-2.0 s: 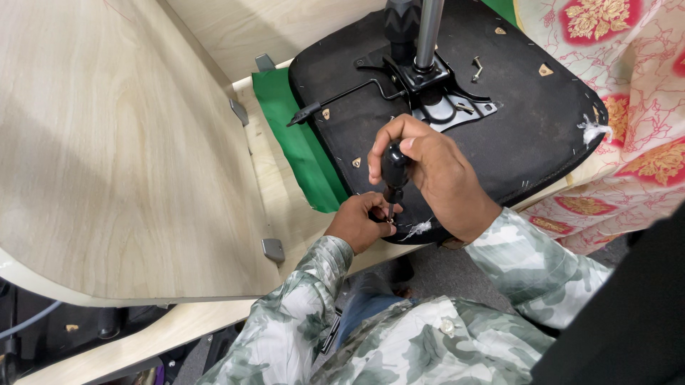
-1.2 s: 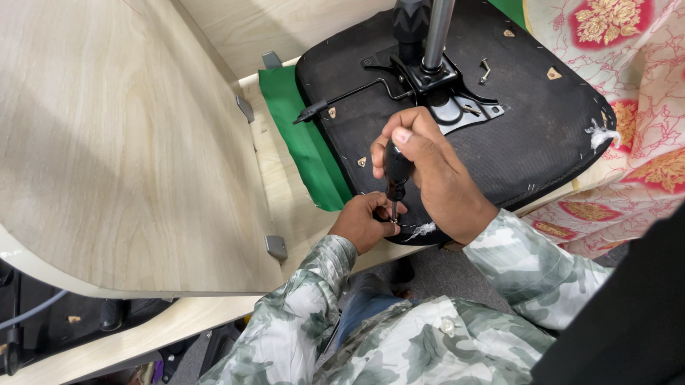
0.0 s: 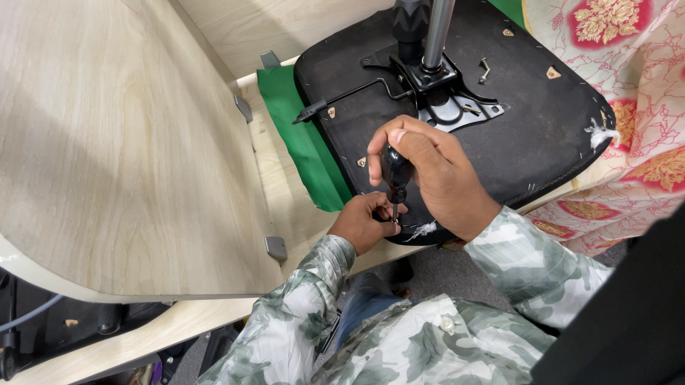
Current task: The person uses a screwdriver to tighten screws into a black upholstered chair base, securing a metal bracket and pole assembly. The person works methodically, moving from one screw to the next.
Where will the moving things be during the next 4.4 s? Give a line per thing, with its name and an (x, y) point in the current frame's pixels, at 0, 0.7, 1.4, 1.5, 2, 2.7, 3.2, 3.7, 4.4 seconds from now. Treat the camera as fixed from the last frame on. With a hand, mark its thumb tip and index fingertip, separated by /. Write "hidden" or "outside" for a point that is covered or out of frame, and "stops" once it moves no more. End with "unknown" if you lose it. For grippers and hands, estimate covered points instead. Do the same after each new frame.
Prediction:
black-handled screwdriver: (397, 178) (392, 182) (437, 170) (436, 170) (426, 173) (421, 176) (413, 176) (415, 179) (426, 179)
small metal screw: (395, 221) (398, 226) (412, 223) (416, 225) (418, 225) (415, 231) stops
left hand: (398, 229)/(385, 221) (405, 235)/(406, 221) (409, 234)/(413, 222) (412, 237)/(421, 223) (416, 236)/(420, 225) (411, 240)/(423, 229) (416, 242)/(416, 233) (415, 238)/(397, 234) (416, 240)/(420, 228)
right hand: (399, 132)/(373, 156) (392, 149)/(374, 162) (453, 121)/(427, 143) (445, 120)/(421, 148) (436, 149)/(412, 144) (431, 131)/(414, 142) (410, 138)/(405, 140) (422, 146)/(409, 147) (435, 137)/(419, 146)

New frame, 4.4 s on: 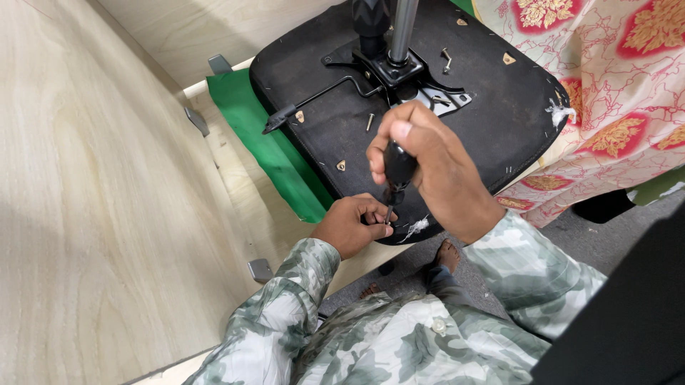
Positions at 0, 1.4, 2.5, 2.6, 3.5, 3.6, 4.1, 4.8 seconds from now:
black-handled screwdriver: (398, 174) (367, 174) (355, 184) (354, 184) (339, 199) stops
left hand: (390, 234)/(393, 221) (386, 231)/(372, 231) (377, 229)/(365, 218) (377, 226)/(364, 217) (377, 202)/(368, 172) (378, 202)/(370, 174) (379, 201)/(373, 177) (378, 205)/(373, 185)
right hand: (403, 130)/(387, 140) (368, 154)/(352, 154) (364, 175)/(347, 178) (365, 177)/(347, 177) (346, 197)/(327, 188) (347, 198)/(326, 189) (354, 197)/(328, 188) (344, 199)/(326, 192)

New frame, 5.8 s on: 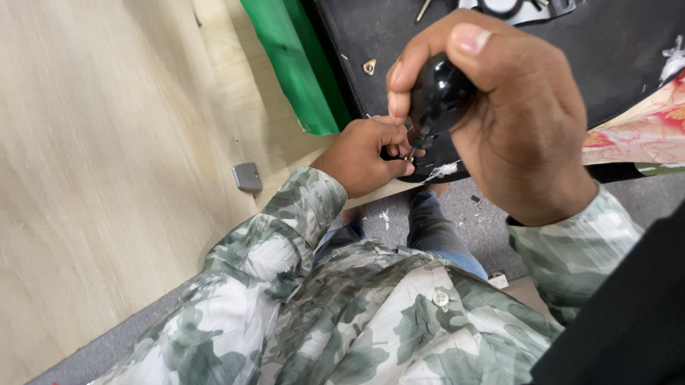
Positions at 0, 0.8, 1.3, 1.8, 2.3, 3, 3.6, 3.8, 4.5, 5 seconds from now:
black-handled screwdriver: (437, 102) (454, 111) (459, 107) (446, 103) (477, 99) (479, 111) (470, 124) (463, 123) (464, 127) (468, 117)
small metal screw: (409, 158) (416, 174) (420, 174) (421, 173) (423, 175) (424, 171) (416, 174) (418, 170) stops
left hand: (411, 173)/(403, 159) (419, 188)/(420, 172) (420, 188)/(413, 175) (419, 194)/(428, 173) (423, 194)/(433, 172) (424, 184)/(430, 171) (416, 188)/(418, 177) (422, 181)/(407, 176) (426, 184)/(409, 176) (420, 184)/(423, 171)
right hand: (483, 38)/(419, 92) (493, 48)/(448, 49) outside/(435, 64) (475, 38)/(428, 45) (544, 20)/(484, 27) (528, 13)/(462, 63) (506, 44)/(445, 92) (485, 47)/(439, 107) (485, 62)/(450, 79) (501, 33)/(437, 95)

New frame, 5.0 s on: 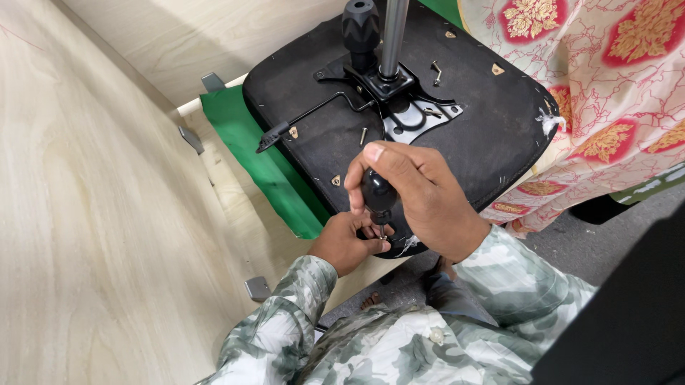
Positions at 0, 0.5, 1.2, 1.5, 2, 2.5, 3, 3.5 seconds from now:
left hand: (385, 248)/(384, 238) (385, 251)/(388, 239) (388, 251)/(390, 238) (386, 253)/(388, 240) (386, 250)/(380, 244) (384, 249)/(376, 245) (389, 250)/(379, 246) (388, 247)/(367, 249)
right hand: (377, 151)/(359, 188) (375, 161)/(359, 173) (395, 125)/(367, 176) (386, 158)/(377, 162) (390, 174)/(367, 177) (377, 166)/(353, 181) (372, 160)/(366, 158) (381, 158)/(362, 171)

